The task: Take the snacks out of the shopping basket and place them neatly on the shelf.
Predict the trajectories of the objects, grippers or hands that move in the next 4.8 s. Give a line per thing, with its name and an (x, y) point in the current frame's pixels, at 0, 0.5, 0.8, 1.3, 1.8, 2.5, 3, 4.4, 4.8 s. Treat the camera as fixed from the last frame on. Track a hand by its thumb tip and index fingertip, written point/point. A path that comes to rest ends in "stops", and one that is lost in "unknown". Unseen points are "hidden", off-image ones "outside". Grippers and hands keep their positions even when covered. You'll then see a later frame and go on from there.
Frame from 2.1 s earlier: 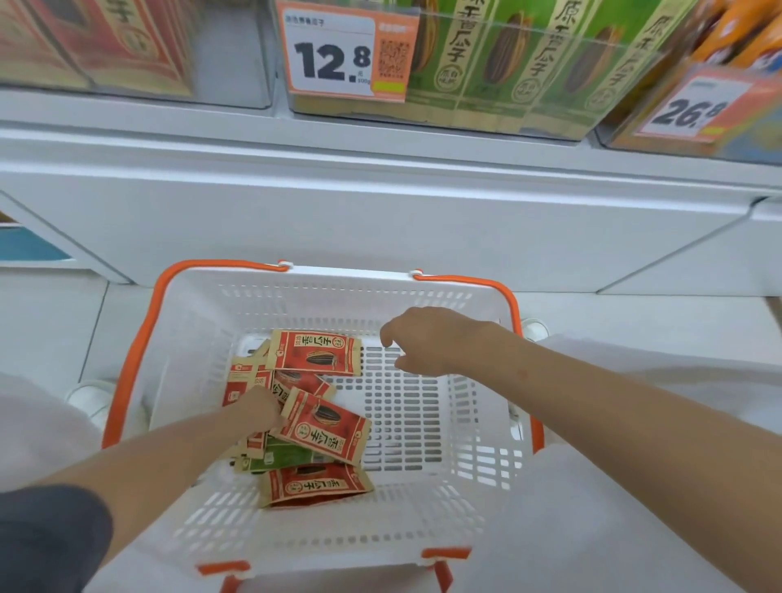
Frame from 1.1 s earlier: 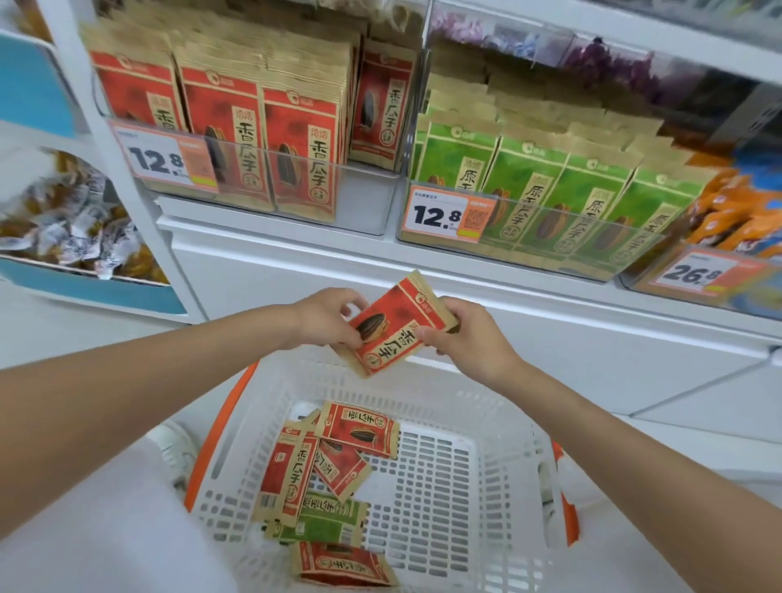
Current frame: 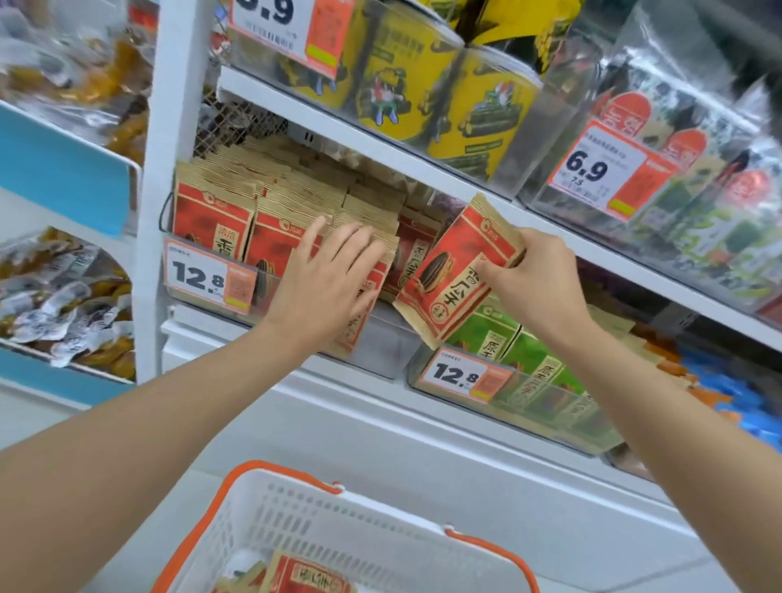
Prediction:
red sunflower seed packet: (458, 271) (414, 270) (413, 254) (405, 259) (408, 258) (426, 297) (426, 297) (426, 297) hidden
red sunflower seed packet: (308, 577) (308, 577) (308, 577) (308, 577) (308, 577) (308, 577) (308, 577) (411, 389) (447, 247)
left hand: (373, 287)/(370, 243) (375, 289)/(374, 237) (371, 288)/(375, 238) (370, 286)/(376, 239) (369, 288)/(377, 237) (364, 438)/(363, 426) (279, 584)/(262, 583) (406, 310)/(406, 305) (370, 283)/(379, 243)
right hand: (482, 260)/(485, 264) (417, 264)/(428, 260) (424, 243)/(432, 212) (410, 257)/(426, 226) (412, 262)/(421, 234) (412, 464)/(399, 455) outside (443, 395)/(453, 400) (478, 244)/(492, 257)

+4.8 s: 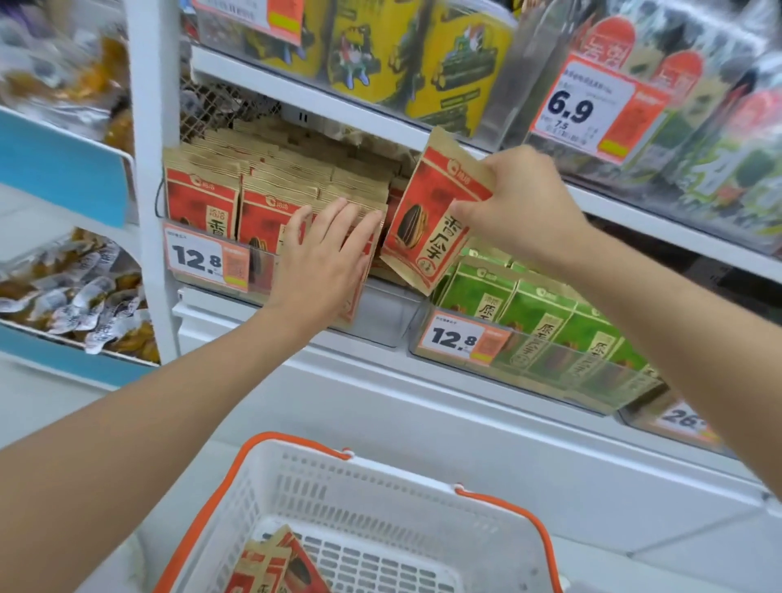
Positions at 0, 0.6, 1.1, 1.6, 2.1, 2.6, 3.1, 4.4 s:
red sunflower seed packet: (434, 210) (402, 240) (401, 242) (403, 238) (399, 266) (399, 266) hidden hidden
red sunflower seed packet: (255, 570) (255, 570) (255, 570) (255, 570) (255, 570) (255, 570) (271, 560) (425, 213)
left hand: (360, 252)/(365, 212) (361, 252)/(365, 211) (361, 253)/(368, 212) (364, 255)/(371, 210) (396, 350)/(392, 344) (284, 569)/(270, 562) outside/(261, 562) (341, 273)/(358, 212)
right hand: (457, 201)/(474, 213) (421, 229)/(427, 230) (419, 228)/(418, 217) (411, 212)/(415, 186) (421, 350)/(413, 346) outside/(383, 575) outside (447, 213)/(450, 201)

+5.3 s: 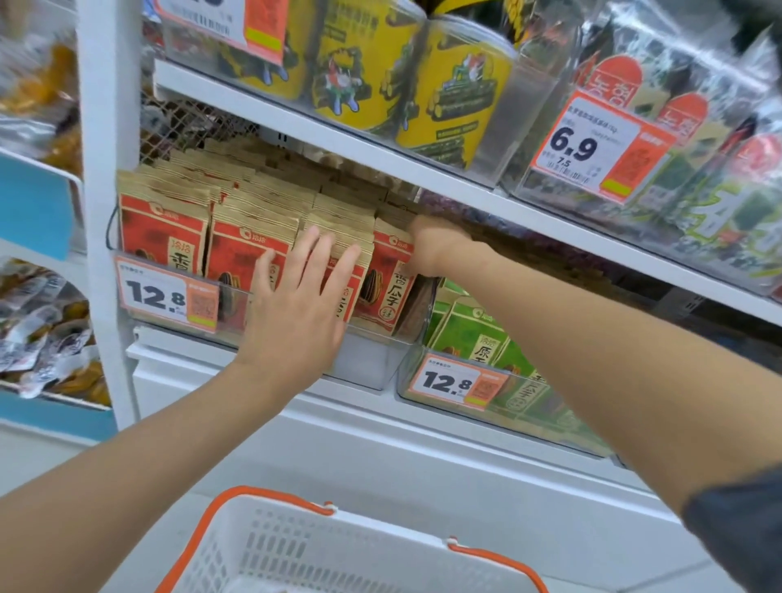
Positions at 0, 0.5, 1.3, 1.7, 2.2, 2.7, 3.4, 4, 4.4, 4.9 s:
red sunflower seed packet: (390, 275) (386, 276) (389, 301) (389, 301) (389, 301) (389, 301) (389, 301) (389, 301) (389, 301) hidden
red sunflower seed packet: outside outside outside outside outside outside (413, 450) (428, 424) (441, 253) (384, 292)
left hand: (331, 316)/(342, 248) (332, 318)/(345, 249) (356, 441)/(369, 443) outside outside (365, 548)/(358, 554) (368, 413)/(387, 352) (404, 438)/(378, 408) (343, 290)/(340, 237) (342, 299)/(339, 243)
right hand: (403, 271)/(414, 255) (402, 262)/(410, 240) (410, 453)/(402, 441) outside outside outside/(413, 511) (444, 486)/(450, 472) (450, 438)/(461, 421) (460, 252)/(466, 246) (388, 293)/(400, 263)

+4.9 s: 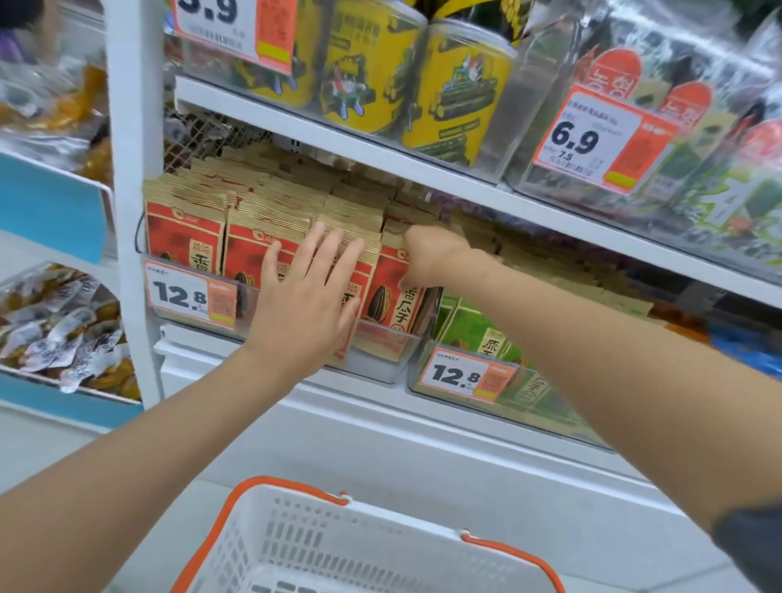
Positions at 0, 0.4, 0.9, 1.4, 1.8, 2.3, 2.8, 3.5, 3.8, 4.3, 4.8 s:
red sunflower seed packet: outside outside outside outside outside outside outside (362, 521) (385, 477) (456, 308) (450, 261)
left hand: (352, 295)/(349, 242) (351, 298)/(348, 241) (353, 299)/(352, 243) (383, 350)/(369, 376) (339, 578)/outside outside outside (358, 529)/(369, 481) (377, 478)/(369, 461) (369, 297)/(363, 245) (332, 296)/(334, 237)
right hand: (397, 290)/(409, 260) (392, 278)/(407, 242) (397, 286)/(402, 212) (423, 329)/(417, 324) outside outside outside (410, 516)/(406, 507) (433, 461)/(428, 403) (480, 315)/(482, 307) (478, 255)/(481, 259)

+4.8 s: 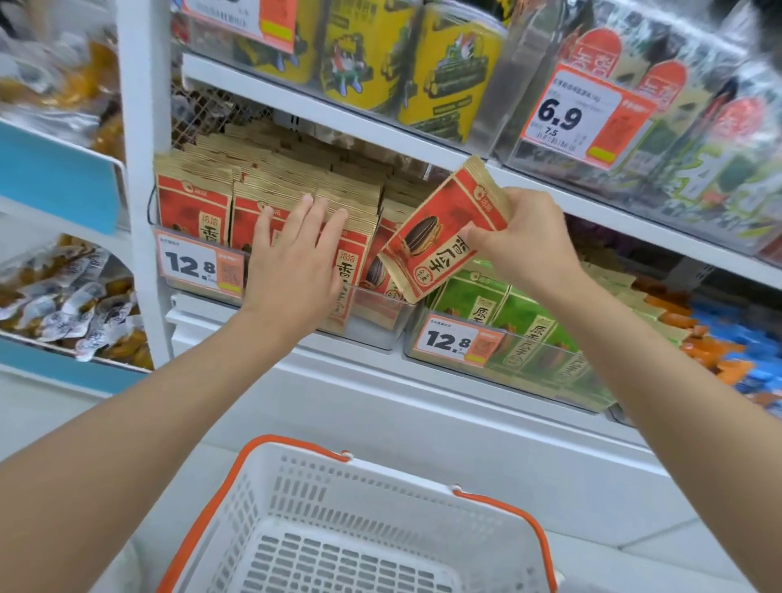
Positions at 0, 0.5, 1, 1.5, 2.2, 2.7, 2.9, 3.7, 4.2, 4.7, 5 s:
red sunflower seed packet: (442, 231) (405, 233) (395, 266) (392, 260) (393, 289) stops
green sunflower seed packet: outside outside outside outside outside outside outside outside (457, 425) (556, 268) (508, 278)
left hand: (333, 266)/(335, 210) (346, 277)/(340, 212) (349, 276)/(341, 211) (346, 281)/(343, 217) (368, 312)/(372, 311) (328, 569)/(325, 576) outside outside/(331, 586) (449, 346)/(441, 385) (518, 246)/(526, 232) (476, 269)/(485, 256)
right hand: (468, 227)/(471, 230) (418, 225)/(423, 219) (384, 276)/(406, 244) (384, 259)/(402, 220) (414, 298)/(408, 295) (381, 580)/(377, 568) outside outside/(365, 589) (451, 415)/(439, 387) (529, 274)/(539, 245) (489, 285)/(505, 250)

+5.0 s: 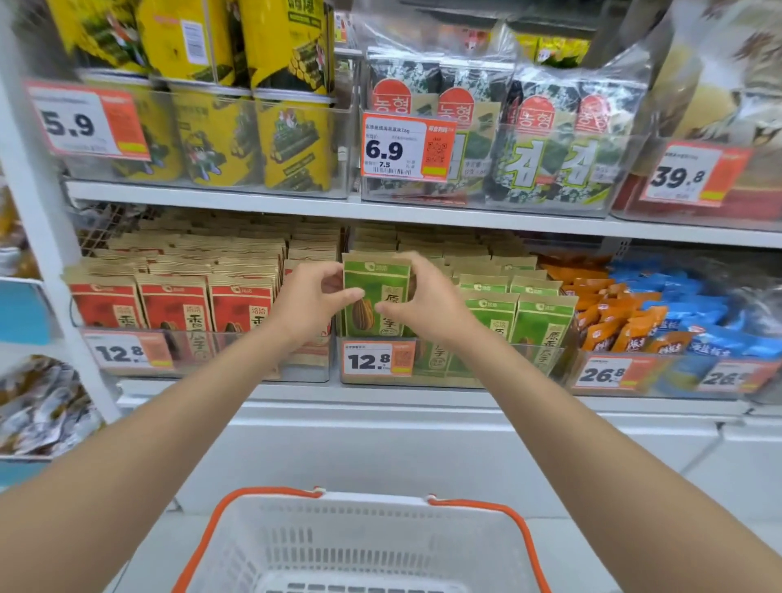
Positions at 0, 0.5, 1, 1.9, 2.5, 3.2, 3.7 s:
green sunflower seed packet: (375, 297) (371, 298) (363, 309) (367, 306) (368, 310) (369, 319) (371, 318)
left hand: (362, 294)/(368, 280) (362, 290)/(364, 279) (355, 306)/(337, 313) (361, 309)/(353, 304) (370, 313)/(356, 302) (363, 293)/(356, 295) (364, 294)/(349, 293)
right hand: (375, 305)/(387, 269) (369, 296)/(390, 259) (373, 301)/(388, 284) (381, 310)/(392, 288) (386, 322)/(392, 286) (380, 295)/(388, 290) (390, 287)/(386, 288)

